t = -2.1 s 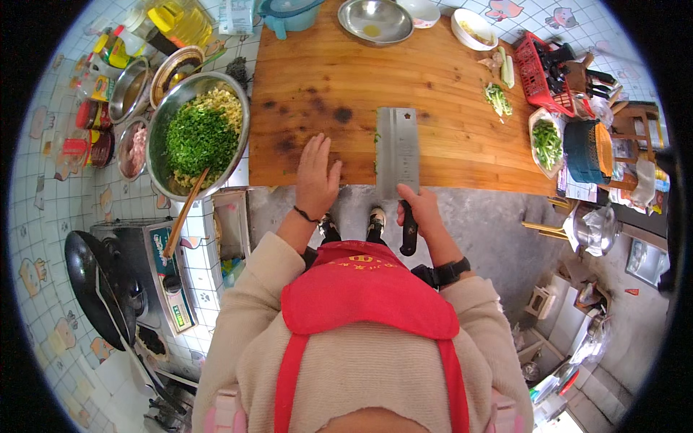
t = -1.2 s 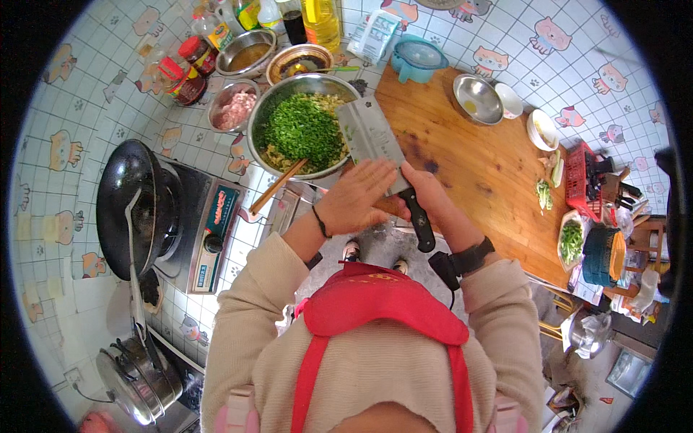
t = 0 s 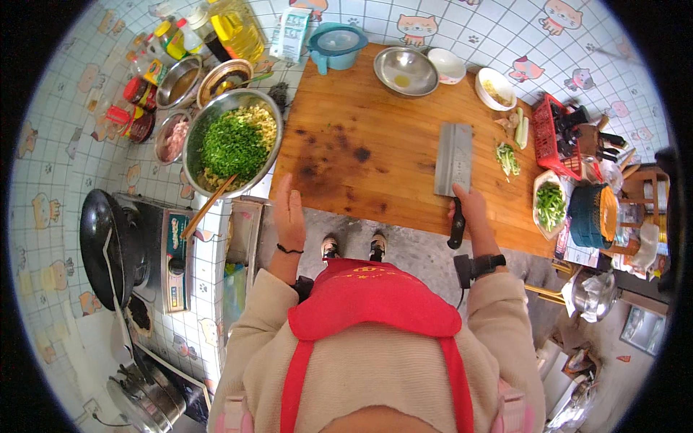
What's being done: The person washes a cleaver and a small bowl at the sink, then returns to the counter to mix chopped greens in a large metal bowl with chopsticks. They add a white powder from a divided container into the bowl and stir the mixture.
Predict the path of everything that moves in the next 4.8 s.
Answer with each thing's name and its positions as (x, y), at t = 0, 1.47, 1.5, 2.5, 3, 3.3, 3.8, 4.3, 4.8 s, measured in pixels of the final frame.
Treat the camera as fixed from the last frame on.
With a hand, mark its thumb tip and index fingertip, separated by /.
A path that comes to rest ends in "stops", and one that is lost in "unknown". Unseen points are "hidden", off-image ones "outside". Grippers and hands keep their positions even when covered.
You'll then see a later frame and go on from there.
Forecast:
steel cleaver with black handle: (455, 170) (344, 209) (339, 209) (271, 154) (253, 154) (333, 182) (464, 185) (462, 193) (462, 193)
left hand: (293, 193)/(289, 176) (323, 194)/(304, 171) (327, 195)/(306, 171) (221, 143)/(215, 130) (218, 157)/(248, 148) (206, 138)/(201, 126) (273, 213)/(267, 204) (198, 197)/(202, 198) (195, 175)/(196, 175)
right hand: (454, 185)/(455, 195) (358, 231)/(363, 237) (351, 232)/(356, 237) (298, 170)/(307, 177) (279, 167)/(285, 175) (362, 203)/(365, 212) (463, 213)/(482, 203) (306, 151)/(308, 167) (271, 162)/(273, 169)

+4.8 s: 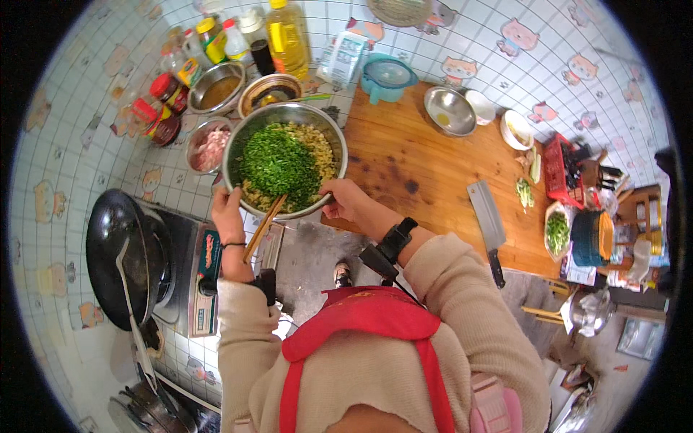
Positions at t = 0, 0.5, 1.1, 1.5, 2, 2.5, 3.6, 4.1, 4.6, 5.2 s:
steel cleaver with black handle: (488, 224) (488, 224) (488, 224) (488, 224) (488, 224) (488, 224) (484, 220) (491, 243) (468, 424) outside
large metal bowl of chopped greens: (285, 160) (403, 181) (414, 182) (415, 182) (416, 184) (419, 185) (421, 184) (421, 184) hidden hidden
pair of wooden chopsticks: (264, 227) (380, 248) (408, 255) (437, 236) (473, 210) (465, 203) (481, 216) (481, 216) hidden hidden
left hand: (236, 189)/(236, 190) (350, 193)/(343, 192) (359, 192)/(354, 191) (359, 189)/(355, 190) (367, 194)/(359, 193) (373, 199)/(363, 197) (346, 238)/(353, 249) (411, 287)/(409, 294) (502, 345)/(495, 346) outside
right hand: (322, 186)/(323, 193) (431, 218)/(429, 227) (389, 267)/(383, 248) (426, 209)/(427, 205) (462, 194)/(459, 193) (465, 189)/(461, 190) (495, 269)/(500, 262) (480, 291)/(486, 285) (439, 430)/(439, 430) outside

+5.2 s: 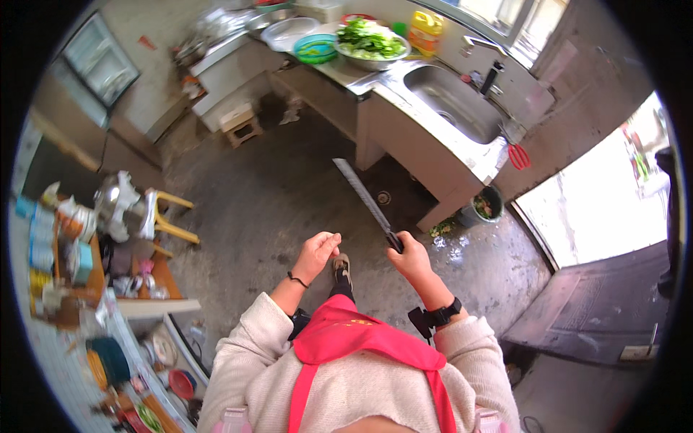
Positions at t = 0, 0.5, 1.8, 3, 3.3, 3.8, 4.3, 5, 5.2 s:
steel cleaver with black handle: (366, 200) (411, 104) (469, 89) (463, 89) (464, 88) (453, 84) (459, 79) (448, 80) (451, 83)
yellow and green sponge: hidden (414, 53) (414, 53) (416, 55) (440, 61) (453, 66) (457, 78) (448, 77) (433, 69)
left hand: (335, 235)/(339, 244) (422, 114)/(425, 123) (446, 72)/(454, 82) (414, 66)/(413, 69) (430, 71)/(430, 72) (449, 84)/(451, 81) (450, 97)/(451, 94) (450, 97)/(449, 95) (439, 85)/(439, 84)
right hand: (391, 249)/(397, 241) (437, 141)/(442, 140) (465, 106)/(467, 108) (461, 108)/(462, 111) (462, 108)/(463, 111) (455, 102)/(455, 104) (460, 96)/(461, 97) (457, 109)/(456, 102) (458, 108)/(454, 102)

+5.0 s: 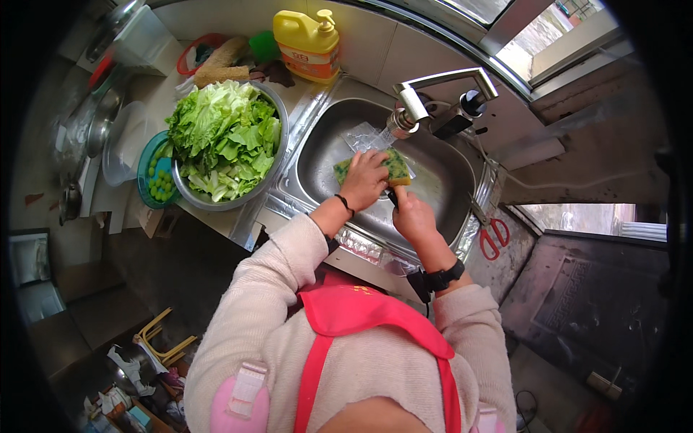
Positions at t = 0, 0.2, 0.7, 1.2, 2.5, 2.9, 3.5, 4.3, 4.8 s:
steel cleaver with black handle: (376, 155) (383, 170) (384, 174) (383, 171) (387, 153) (389, 149) (355, 159) (353, 118) (350, 126)
yellow and green sponge: (376, 169) (344, 145) (373, 164) (378, 166) (351, 155) (364, 180) (365, 182) (382, 158) (375, 187)
left hand: (385, 182)/(383, 177) (363, 150)/(361, 146) (386, 172)/(384, 167) (387, 175)/(385, 171) (343, 145)/(348, 145) (356, 170)/(358, 172) (348, 146)/(354, 146) (344, 120)/(349, 117) (335, 119)/(338, 125)
right hand: (400, 207)/(397, 190) (401, 211)/(394, 198) (401, 212)/(392, 200) (406, 211)/(397, 198) (409, 195)/(402, 191) (392, 189)/(397, 174) (389, 189)/(394, 175) (379, 189)/(381, 182) (377, 201)/(388, 192)

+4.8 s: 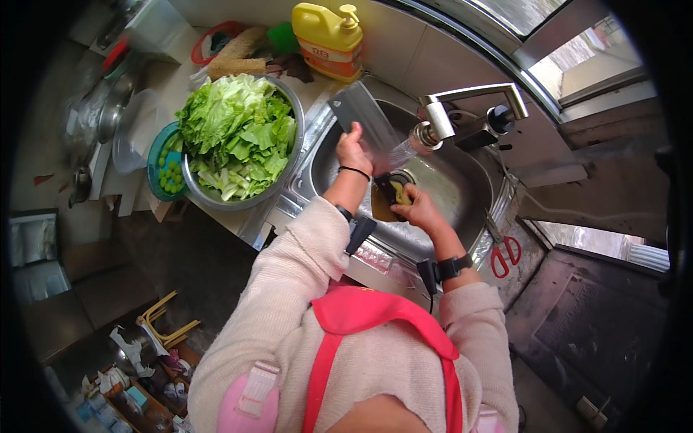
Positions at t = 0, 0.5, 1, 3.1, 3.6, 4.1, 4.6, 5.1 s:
steel cleaver with black handle: (369, 130) (368, 124) (370, 109) (384, 159) (397, 150) (408, 169) (385, 180) (373, 188)
yellow and green sponge: (391, 199) (411, 182) (397, 181) (412, 202) (396, 185) (393, 193) (403, 164) (324, 86)
left hand: (354, 121)/(357, 127) (367, 121)/(368, 119) (392, 158)/(384, 151) (389, 195)/(384, 190) (391, 196)/(385, 191) (394, 205)/(387, 201) (389, 207)/(380, 198) (368, 217)/(363, 202)
right hand: (391, 209)/(404, 201) (406, 193)/(414, 185) (399, 197)/(411, 190) (436, 188)/(426, 184) (387, 191)/(390, 182) (393, 199)/(398, 200) (395, 167)/(398, 173) (338, 102)/(350, 85)

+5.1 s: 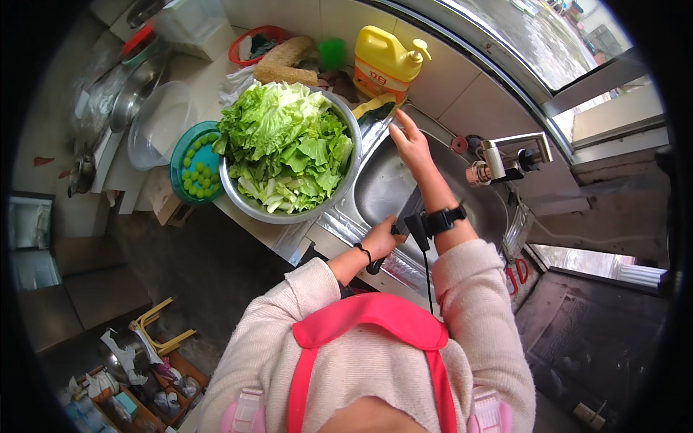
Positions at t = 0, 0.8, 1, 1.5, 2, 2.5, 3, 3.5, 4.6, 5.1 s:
steel cleaver with black handle: (409, 211) (474, 243) (497, 271) (504, 371) (406, 432) outside outside outside outside outside
left hand: (404, 238)/(398, 223) (432, 279)/(450, 259) (440, 311)/(465, 299) (489, 205)/(483, 193) (511, 254)/(513, 242) outside outside outside outside outside
right hand: (391, 129)/(400, 113) (452, 252)/(436, 255) (473, 276)/(459, 277) (488, 364)/(482, 364) (399, 420)/(390, 422) outside outside outside outside outside

